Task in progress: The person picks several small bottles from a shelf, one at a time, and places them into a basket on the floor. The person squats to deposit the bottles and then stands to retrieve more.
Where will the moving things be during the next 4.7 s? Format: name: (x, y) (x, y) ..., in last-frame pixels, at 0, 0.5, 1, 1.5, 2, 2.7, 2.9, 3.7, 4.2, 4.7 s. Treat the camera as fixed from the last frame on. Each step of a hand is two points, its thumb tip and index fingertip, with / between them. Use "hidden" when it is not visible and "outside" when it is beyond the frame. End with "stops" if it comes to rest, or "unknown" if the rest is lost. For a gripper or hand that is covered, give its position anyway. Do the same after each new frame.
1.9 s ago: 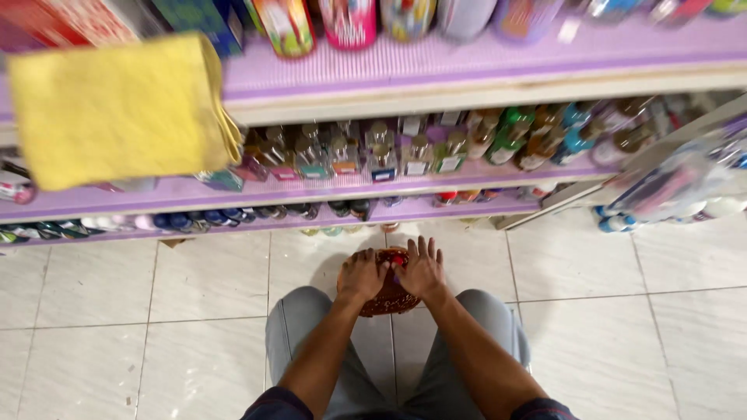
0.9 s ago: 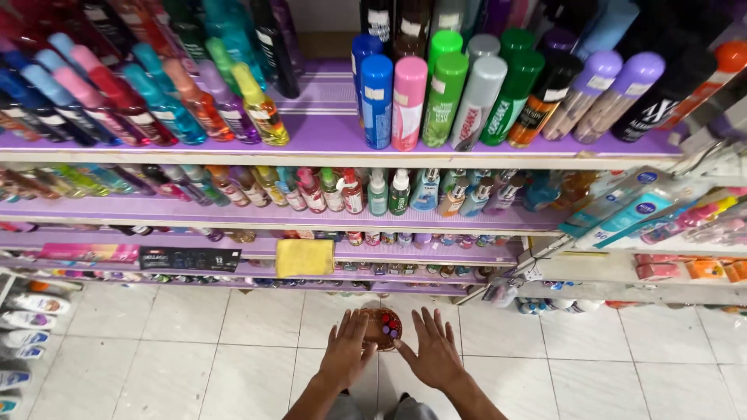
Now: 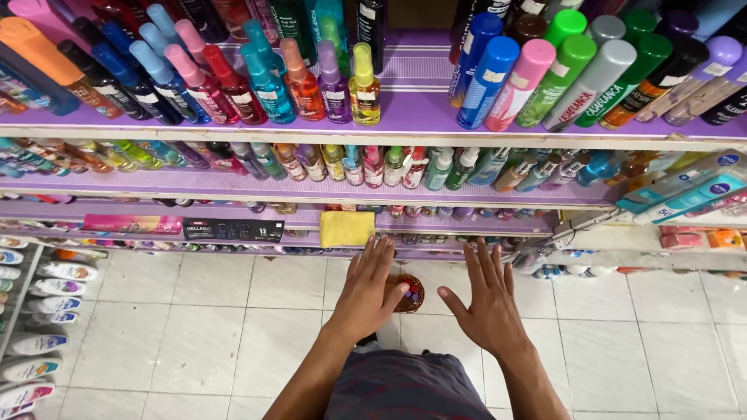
light blue spray can: (487, 83) (487, 83) (487, 83) (487, 83) (496, 73) (482, 91) (478, 115) (503, 238) (511, 251) (512, 252)
left hand: (404, 286)/(392, 244) (405, 274)/(395, 232) (464, 181)/(462, 147) (497, 116)/(479, 82) (493, 105)/(472, 76) (481, 124)/(463, 95) (476, 146)/(459, 118) (491, 259)/(490, 235) (505, 273)/(500, 249) (501, 273)/(503, 249)
right hand: (439, 291)/(467, 247) (438, 289)/(466, 243) (474, 277)/(500, 229) (493, 274)/(518, 226) (494, 277)/(520, 228) (483, 278)/(508, 231) (483, 278)/(506, 232) (502, 268)/(515, 232) (506, 270)/(520, 245) (504, 271)/(520, 249)

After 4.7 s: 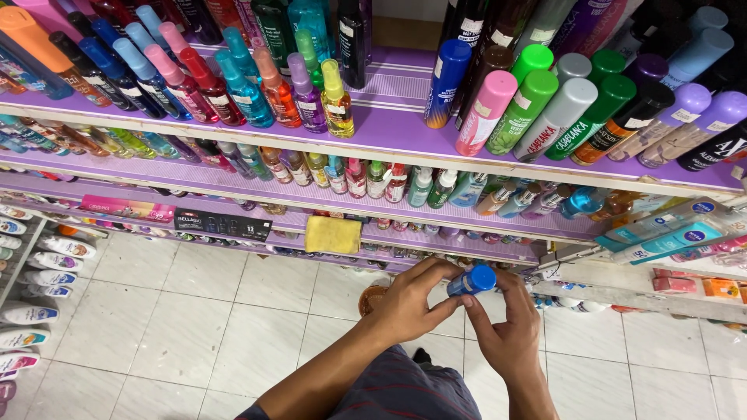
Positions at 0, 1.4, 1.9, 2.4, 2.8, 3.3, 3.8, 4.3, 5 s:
light blue spray can: (472, 280) (485, 287) (488, 289) (491, 289) (491, 290) (490, 291) (490, 292) (489, 292) (481, 291)
dark blue spray can: (446, 83) (446, 83) (446, 83) (446, 83) (456, 79) (458, 80) (453, 82) (446, 85) (425, 111)
left hand: (458, 300)/(461, 276) (447, 153)/(433, 107) (450, 135)/(426, 82) (453, 129)/(435, 74) (450, 124)/(430, 70) (448, 119)/(435, 73) (443, 118)/(434, 79) (439, 120)/(430, 80) (428, 148)/(413, 105)
right hand: (464, 299)/(483, 278) (475, 303)/(496, 283) (477, 305)/(496, 286) (481, 304)/(500, 287) (481, 305)/(499, 287) (480, 306)/(498, 289) (480, 308)/(498, 292) (480, 308)/(499, 290) (472, 307)/(490, 288)

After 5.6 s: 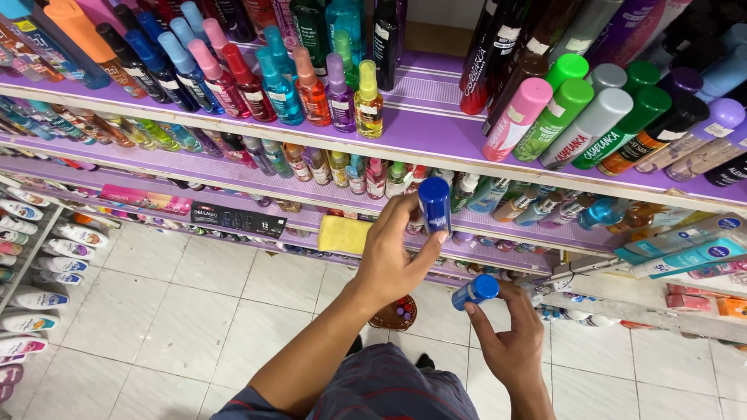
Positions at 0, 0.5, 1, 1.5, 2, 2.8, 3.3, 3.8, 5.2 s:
light blue spray can: (476, 292) (452, 289) (423, 290) (465, 300) (493, 316) (428, 284) (416, 287) (410, 286) (409, 294)
dark blue spray can: (435, 207) (403, 255) (364, 259) (415, 277) (462, 305) (413, 266) (405, 282) (395, 286) (397, 295)
left hand: (441, 234)/(434, 198) (412, 281)/(413, 248) (382, 288)/(385, 257) (416, 299)/(418, 272) (447, 319)/(444, 295) (410, 288)/(410, 272) (405, 296)/(406, 275) (396, 294)/(397, 281) (393, 303)/(392, 293)
right hand: (468, 308)/(485, 289) (445, 304)/(462, 284) (414, 306)/(430, 288) (458, 315)/(476, 295) (488, 325)/(500, 308) (426, 292)/(432, 280) (414, 292)/(418, 278) (409, 292)/(412, 280) (409, 300)/(411, 289)

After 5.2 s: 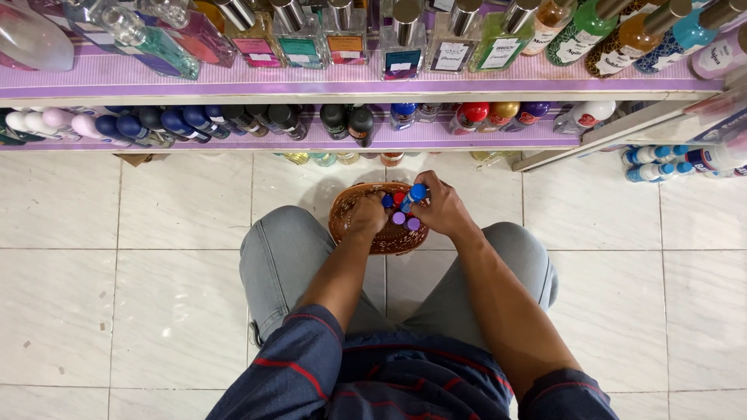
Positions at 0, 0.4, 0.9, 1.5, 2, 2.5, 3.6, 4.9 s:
light blue spray can: (413, 196) (407, 200) (400, 207) (394, 216) (386, 214) (388, 219) (379, 217) hidden
left hand: (385, 211)/(380, 194) (385, 215)/(379, 197) (391, 225)/(380, 209) (400, 224)/(385, 226) (399, 229)/(381, 220) (400, 245)/(387, 227) (401, 231)/(400, 234) (408, 228)/(406, 211)
right hand: (414, 207)/(417, 185) (408, 211)/(409, 189) (406, 216)/(399, 195) (393, 228)/(397, 206) (416, 202)/(416, 183) (421, 209)/(423, 192) (425, 211)/(428, 199) (431, 203)/(432, 207)

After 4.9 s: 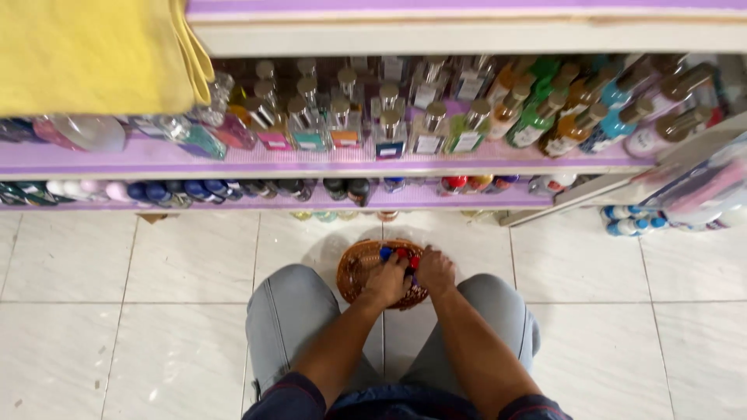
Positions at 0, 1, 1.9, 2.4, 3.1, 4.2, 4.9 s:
left hand: (408, 278)/(406, 263) (391, 338)/(366, 281) unknown
right hand: (428, 255)/(429, 259) (436, 333)/(494, 266) unknown

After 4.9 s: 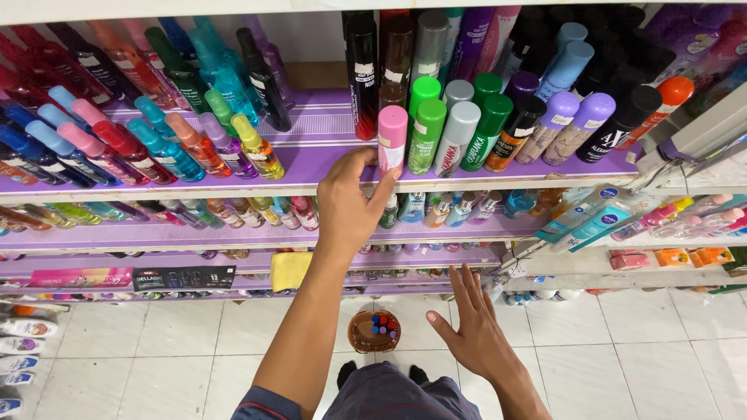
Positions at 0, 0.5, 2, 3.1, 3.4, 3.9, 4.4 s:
pink spray can: (391, 141) (370, 166) (441, 295) stops
brown spray can: (391, 97) (391, 97) (391, 97) (388, 117) (392, 116) (382, 119) (340, 208)
left hand: (394, 172)/(378, 155) (381, 203)/(370, 180) (427, 315)/(423, 281) (397, 142)/(369, 117) (396, 143)/(373, 120) (388, 147)/(367, 123) (357, 233)/(338, 205)
right hand: (430, 314)/(452, 270) (426, 314)/(450, 267) (436, 314)/(447, 287) stops

